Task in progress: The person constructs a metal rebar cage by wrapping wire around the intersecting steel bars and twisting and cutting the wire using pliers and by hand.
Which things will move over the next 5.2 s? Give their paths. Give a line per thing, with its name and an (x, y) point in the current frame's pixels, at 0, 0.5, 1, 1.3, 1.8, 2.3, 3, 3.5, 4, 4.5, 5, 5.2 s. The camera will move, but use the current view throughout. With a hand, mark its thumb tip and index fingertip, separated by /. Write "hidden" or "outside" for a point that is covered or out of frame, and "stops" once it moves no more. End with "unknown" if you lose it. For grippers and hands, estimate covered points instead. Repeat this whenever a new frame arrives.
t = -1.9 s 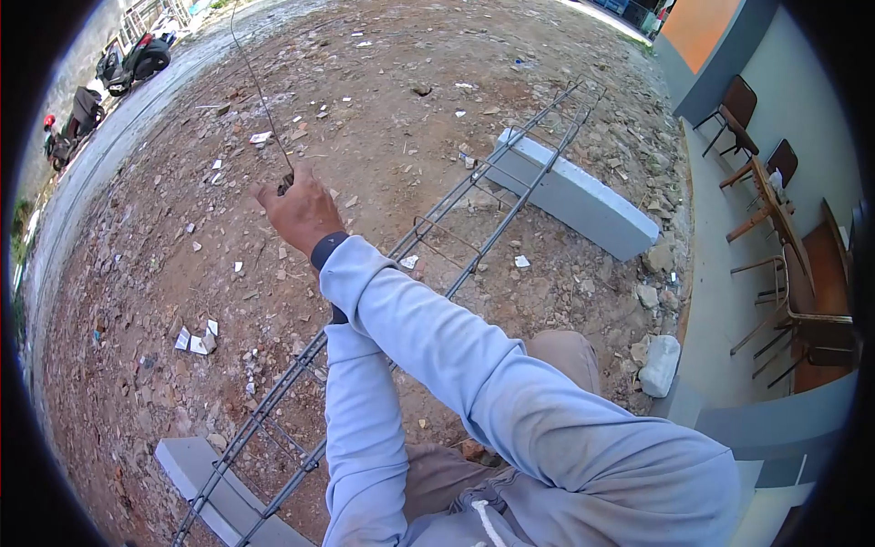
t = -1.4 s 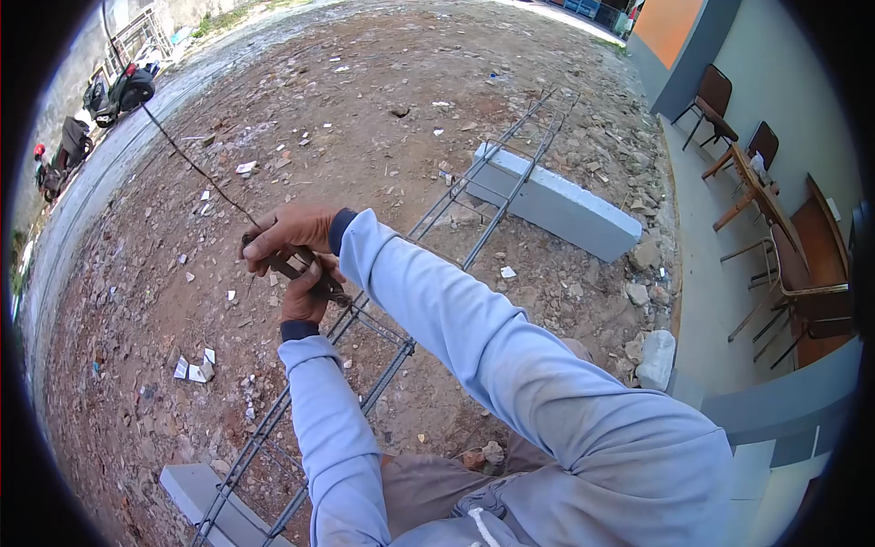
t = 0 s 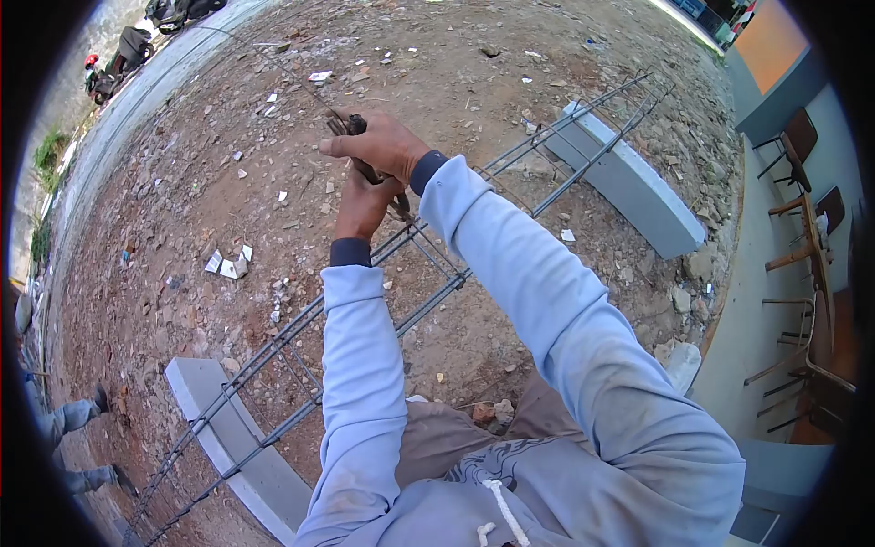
dark metal pliers: (373, 170) (361, 128) (432, 159) (467, 169) (464, 165) (399, 161) (402, 159) (364, 137) (595, 205) (605, 271) stops
thin tie wire: (298, 82) (381, 77) (426, 135) (372, 167) (391, 119) (369, 176) (367, 174) (362, 181) (359, 139) (472, 121) (412, 121) (407, 126)
left hand: (402, 177)/(384, 156) (412, 183)/(398, 168) (399, 190)/(401, 186) (385, 188)/(392, 187) (383, 191)/(387, 191) (380, 197)/(385, 198) (381, 193)/(385, 192) (371, 191)/(375, 188) (374, 156)/(380, 150) (457, 163)/(463, 162) (408, 160)/(414, 159) (403, 163)/(410, 162)
right hand: (325, 148)/(333, 121) (344, 133)/(385, 102) (434, 114)/(442, 109) (496, 137)/(502, 116) (471, 143)/(474, 108) (392, 125)/(382, 106) (368, 112)/(370, 114) (330, 117)/(346, 122) (584, 137)/(577, 154) (561, 180)/(563, 175) (486, 198)/(501, 195) (487, 200)/(503, 193)

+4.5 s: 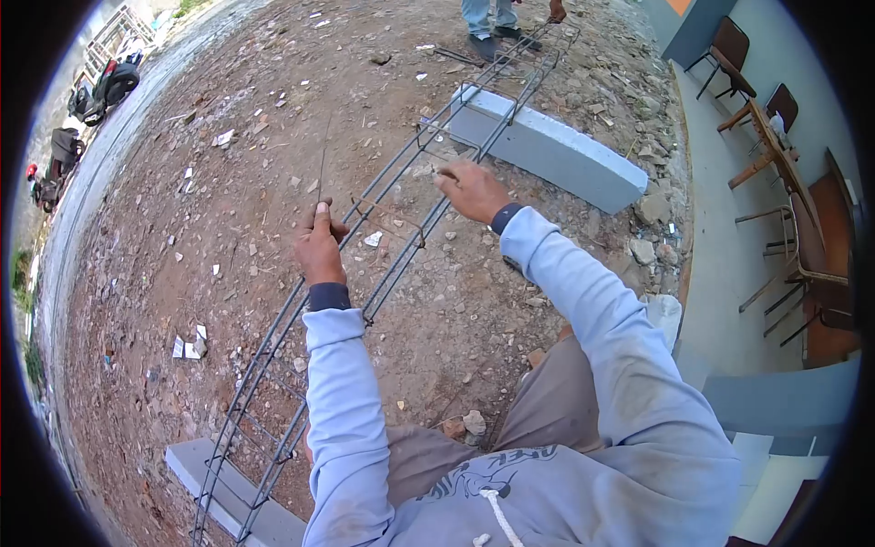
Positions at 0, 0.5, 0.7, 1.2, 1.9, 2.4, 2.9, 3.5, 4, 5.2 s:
thin tie wire: (324, 157) (273, 177) (272, 183) (295, 180) (302, 179) (273, 206) (305, 199) (349, 232) (350, 230) (434, 241)
left hand: (320, 205)/(330, 201) (280, 218)/(288, 213) (278, 221)/(288, 216) (296, 218)/(306, 215) (302, 216)/(312, 214) (271, 223)/(283, 221) (303, 214)/(310, 219) (335, 226)/(333, 236) (327, 210)/(336, 221) (395, 235)/(385, 269)
right hand: (439, 180)/(445, 173) (366, 228)/(385, 217) (368, 230)/(387, 214) (433, 144)/(451, 126) (396, 186)/(403, 180) (341, 230)/(384, 208) (345, 242)/(378, 211) (365, 252)/(380, 254) (369, 242)/(375, 241) (474, 256)/(475, 252)

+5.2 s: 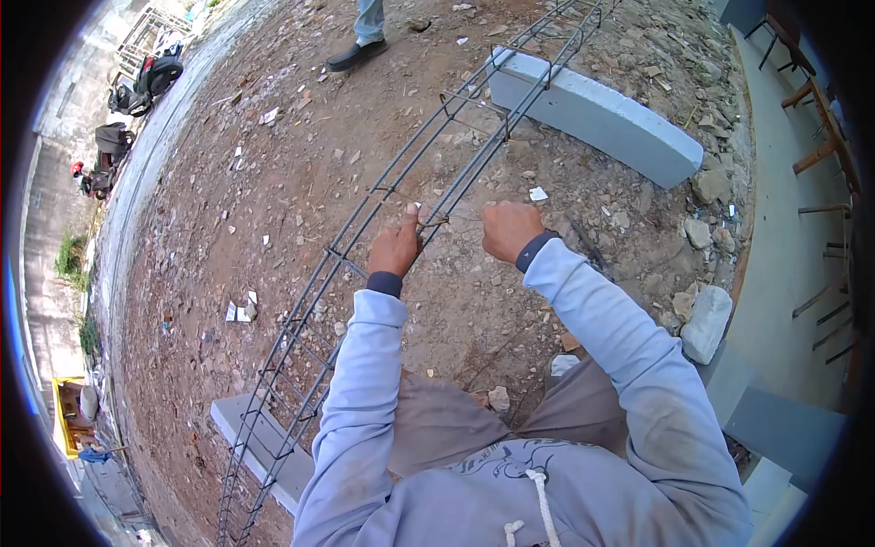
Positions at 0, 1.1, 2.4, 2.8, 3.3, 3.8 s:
thin tie wire: (454, 216) (461, 220) (425, 227) (430, 228) (427, 230) (422, 229)
left hand: (413, 211)/(409, 243) (416, 214)/(419, 241) (414, 216)/(421, 226) stops
right hand: (494, 233)/(497, 228) (504, 237)/(501, 225) (438, 239)/(432, 230) (437, 235)/(441, 236) (432, 232)/(440, 233) (426, 229)/(437, 232)

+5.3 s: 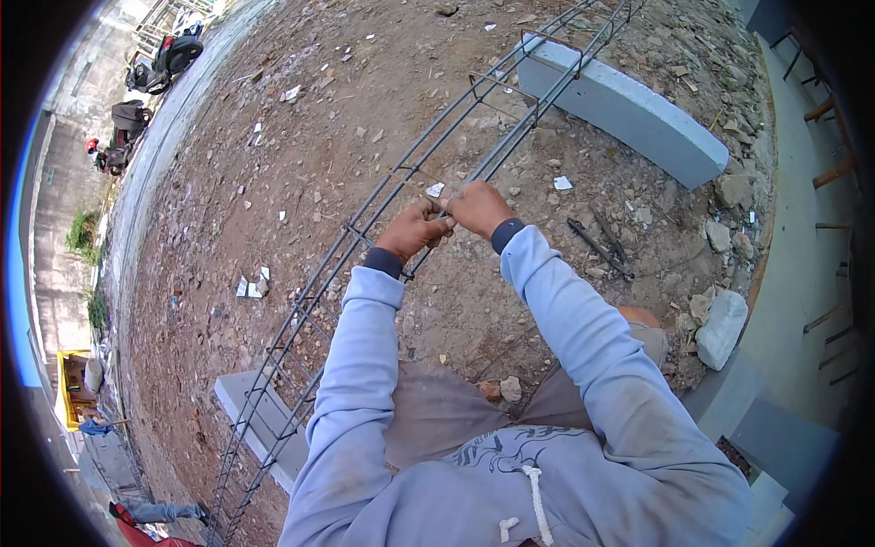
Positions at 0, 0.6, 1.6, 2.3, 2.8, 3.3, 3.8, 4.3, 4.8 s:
thin tie wire: (442, 205) (444, 217) (443, 208) (440, 213) (450, 208) (453, 228) (453, 226) (455, 203) (500, 266)
left hand: (454, 221)/(451, 218) (450, 226)/(446, 236) (436, 204)/(442, 209) (430, 210)/(427, 211) (444, 215)/(436, 206) (439, 230)/(446, 206) (442, 204)/(441, 216) (443, 202)/(438, 211) (440, 198)/(428, 210)
right hand: (448, 205)/(462, 207) (443, 211)/(459, 212) (447, 210)/(458, 214) (446, 212)/(455, 217) (452, 213)/(458, 215) (456, 247)/(456, 238) (464, 260)/(465, 250) (469, 195)/(471, 191) (550, 208)/(555, 215)

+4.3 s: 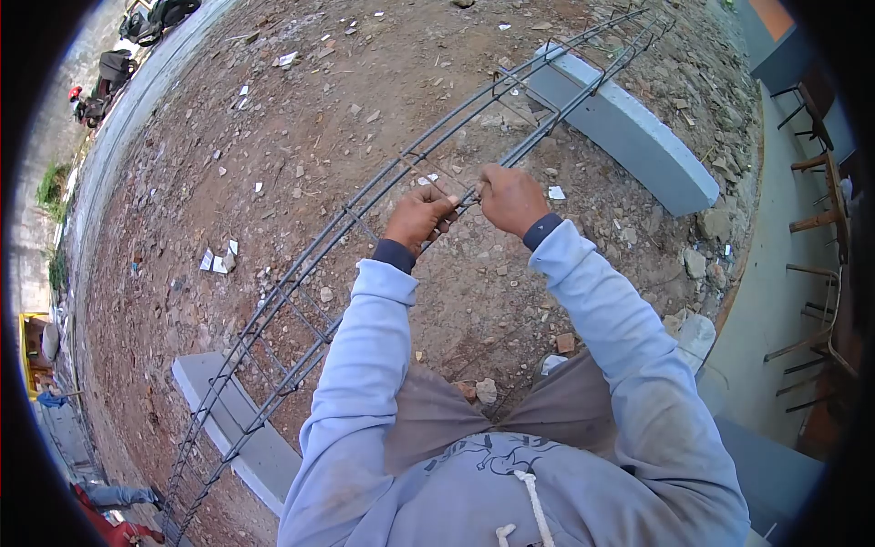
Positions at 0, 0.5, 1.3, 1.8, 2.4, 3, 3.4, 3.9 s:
dark metal pliers: hidden hidden (576, 257) (585, 248) (568, 222) (538, 233) (509, 210) (502, 228)
thin tie wire: (468, 200) (508, 271) (514, 288) (496, 322) (488, 318) (490, 324) (496, 325) (500, 322)
left hand: (455, 197)/(448, 205) (457, 193)/(440, 204) (457, 204)/(467, 217) (457, 204)/(473, 214) (454, 215)/(468, 216) (457, 222)/(471, 220) (458, 221)/(473, 219) (466, 221)/(483, 223)
right hand: (484, 194)/(484, 190) (552, 218)/(554, 225) (592, 287)/(596, 270) (609, 262)/(612, 251) (565, 217)/(572, 209) (538, 251)/(540, 252) (545, 232)/(540, 192) (529, 252)/(537, 235)

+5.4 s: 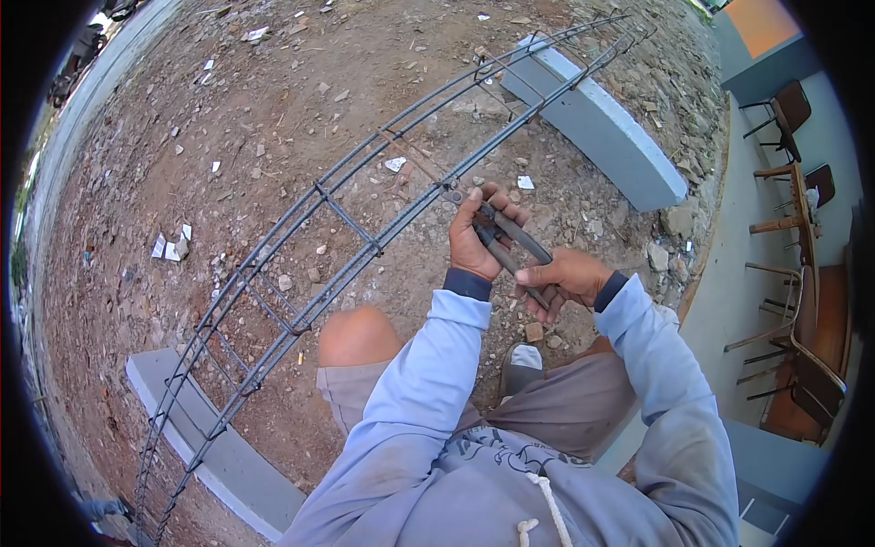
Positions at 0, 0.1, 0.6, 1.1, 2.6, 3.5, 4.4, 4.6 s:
dark metal pliers: (509, 246) (512, 241) (512, 225) (511, 234) (507, 214) (513, 224) (501, 240) (495, 241)
thin tie wire: (526, 280) (536, 283) (537, 281) (575, 337) (522, 246) (526, 251) (539, 292) (539, 288)
left hand: (468, 191)/(489, 192) (471, 188)/(488, 193) (469, 186)/(492, 198) (465, 178)/(485, 195) (464, 173)/(487, 188) (471, 173)/(490, 191) (451, 178)/(469, 188) (443, 184)/(463, 192)
right hand: (522, 276)/(527, 294) (532, 275)/(553, 248) (542, 263)/(549, 253) (529, 282)/(555, 222) (542, 248)/(556, 236) (552, 251)/(559, 236) (515, 260)/(513, 277) (509, 266)/(504, 266)

